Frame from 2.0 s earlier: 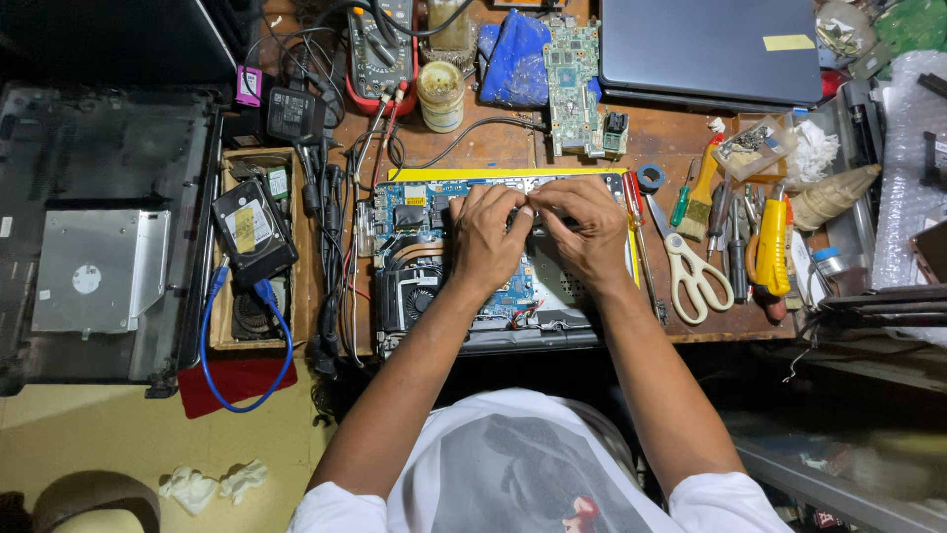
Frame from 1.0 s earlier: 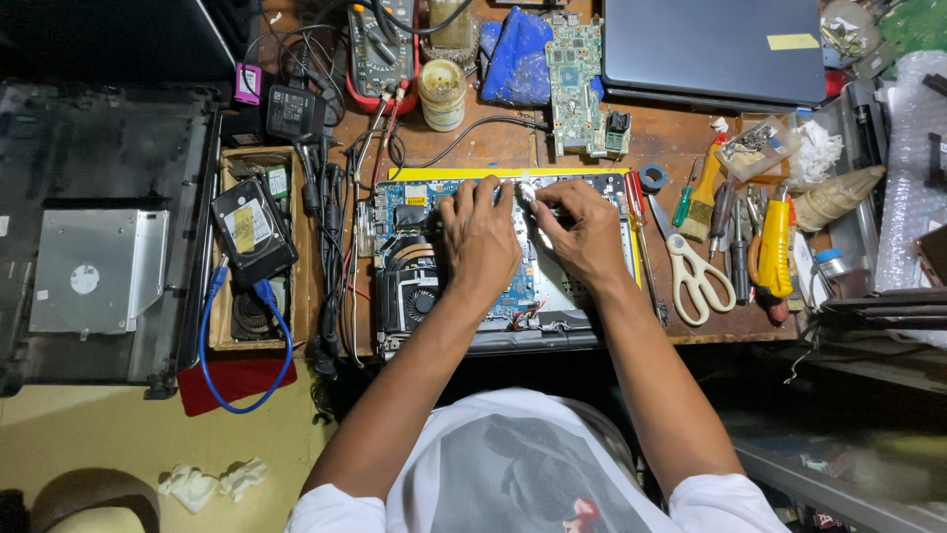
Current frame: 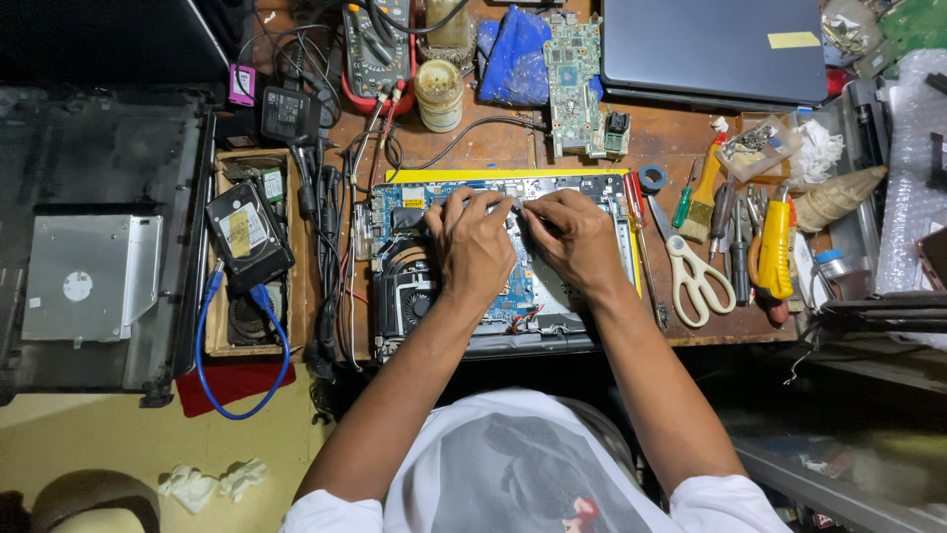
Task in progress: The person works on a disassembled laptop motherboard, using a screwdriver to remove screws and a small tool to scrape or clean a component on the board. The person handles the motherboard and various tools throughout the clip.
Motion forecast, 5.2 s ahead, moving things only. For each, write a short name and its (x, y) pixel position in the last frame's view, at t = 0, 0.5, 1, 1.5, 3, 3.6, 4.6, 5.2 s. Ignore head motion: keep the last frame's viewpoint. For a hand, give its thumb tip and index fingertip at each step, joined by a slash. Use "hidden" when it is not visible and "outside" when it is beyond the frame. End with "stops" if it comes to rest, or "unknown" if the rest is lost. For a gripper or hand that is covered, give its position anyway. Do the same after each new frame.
small white ribbon cable with blue tip: (518, 204) (518, 204) (519, 205) (518, 204) hidden hidden (525, 175) (520, 181)
left hand: (490, 224)/(512, 205) (488, 223)/(511, 204) (488, 225)/(512, 204) (491, 226)/(513, 204) (505, 239)/(513, 208) stops
right hand: (526, 212)/(521, 209) (525, 212)/(520, 209) (525, 212)/(520, 207) (526, 210)/(520, 207) (523, 212)/(517, 208) (522, 210)/(519, 207) (524, 174)/(526, 176) (521, 179)/(528, 174)

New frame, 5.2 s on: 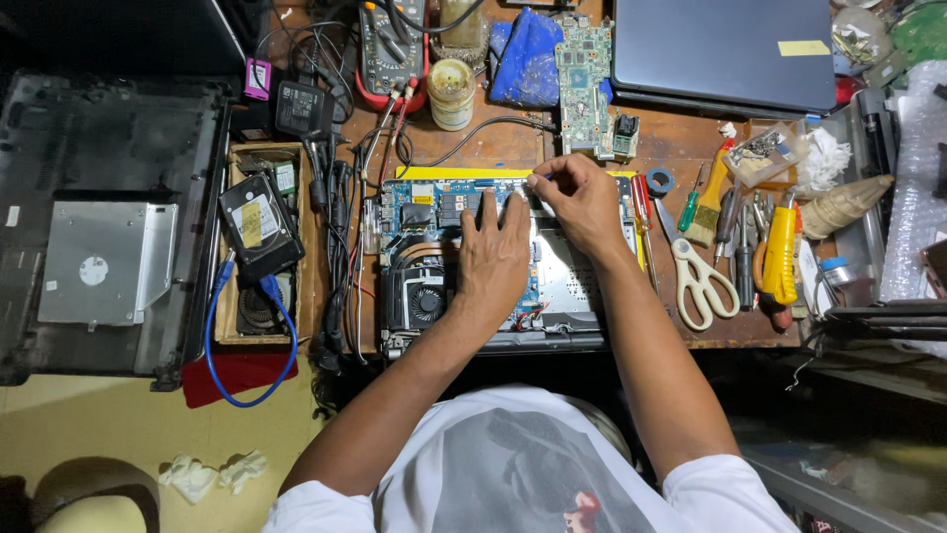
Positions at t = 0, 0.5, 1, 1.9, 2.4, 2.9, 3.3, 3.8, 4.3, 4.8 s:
small white ribbon cable with blue tip: (531, 181) (524, 185) (521, 185) (577, 150) (573, 154) (552, 168) (537, 181) hidden hidden hidden
right hand: (533, 178)/(539, 173) (525, 184)/(535, 175) (524, 185)/(534, 175) (579, 150)/(581, 136) (573, 153)/(568, 145) (552, 167)/(553, 155) (540, 177)/(542, 171) (525, 192)/(522, 188) stops

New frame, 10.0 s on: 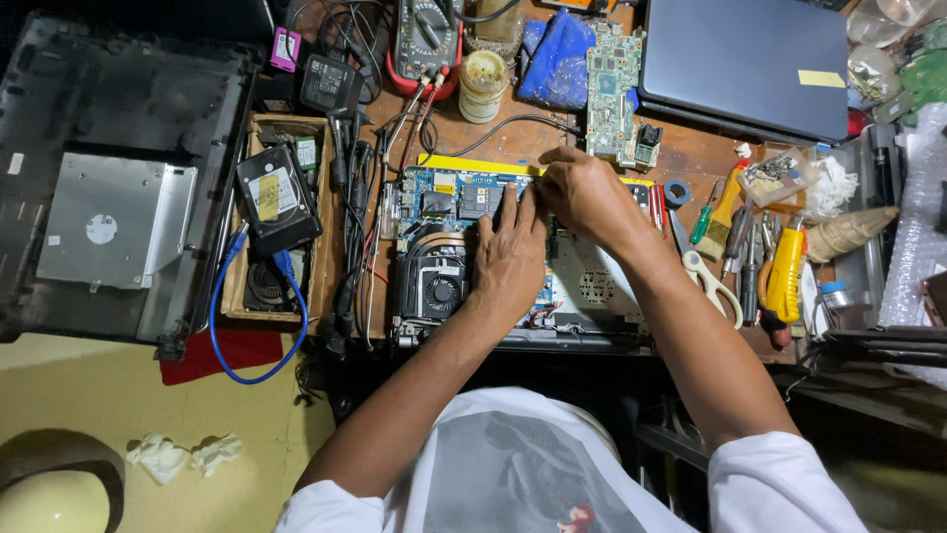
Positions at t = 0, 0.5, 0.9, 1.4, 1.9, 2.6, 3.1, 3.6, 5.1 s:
left hand: (526, 247)/(538, 223) (523, 251)/(545, 203) (521, 251)/(544, 204) (524, 249)/(544, 203) (524, 247)/(544, 205) (522, 249)/(542, 207) (524, 249)/(540, 211) (520, 251)/(540, 210) (517, 233)/(537, 200)
right hand: (543, 187)/(541, 186) (556, 196)/(558, 189) (550, 189)/(556, 190) (552, 192)/(557, 191) (550, 191)/(548, 188) (546, 193)/(548, 185) (544, 194)/(544, 187) (545, 197)/(544, 188) (551, 221)/(544, 207)

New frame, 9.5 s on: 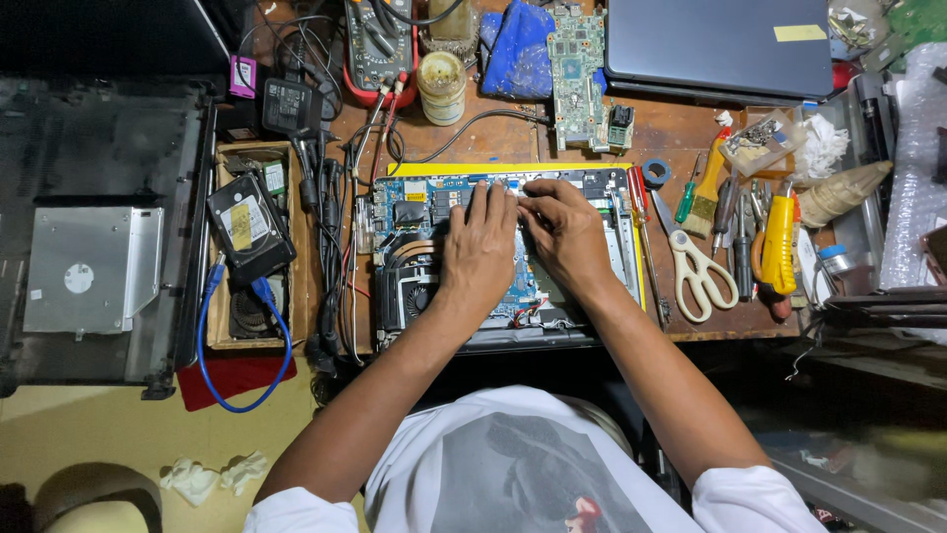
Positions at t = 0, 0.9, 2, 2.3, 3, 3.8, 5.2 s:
right hand: (519, 208)/(516, 202) (529, 218)/(516, 206) (521, 189)/(515, 183) (520, 186)/(513, 183) (520, 194)/(518, 187) (522, 184)/(524, 182) (522, 188)/(528, 181)

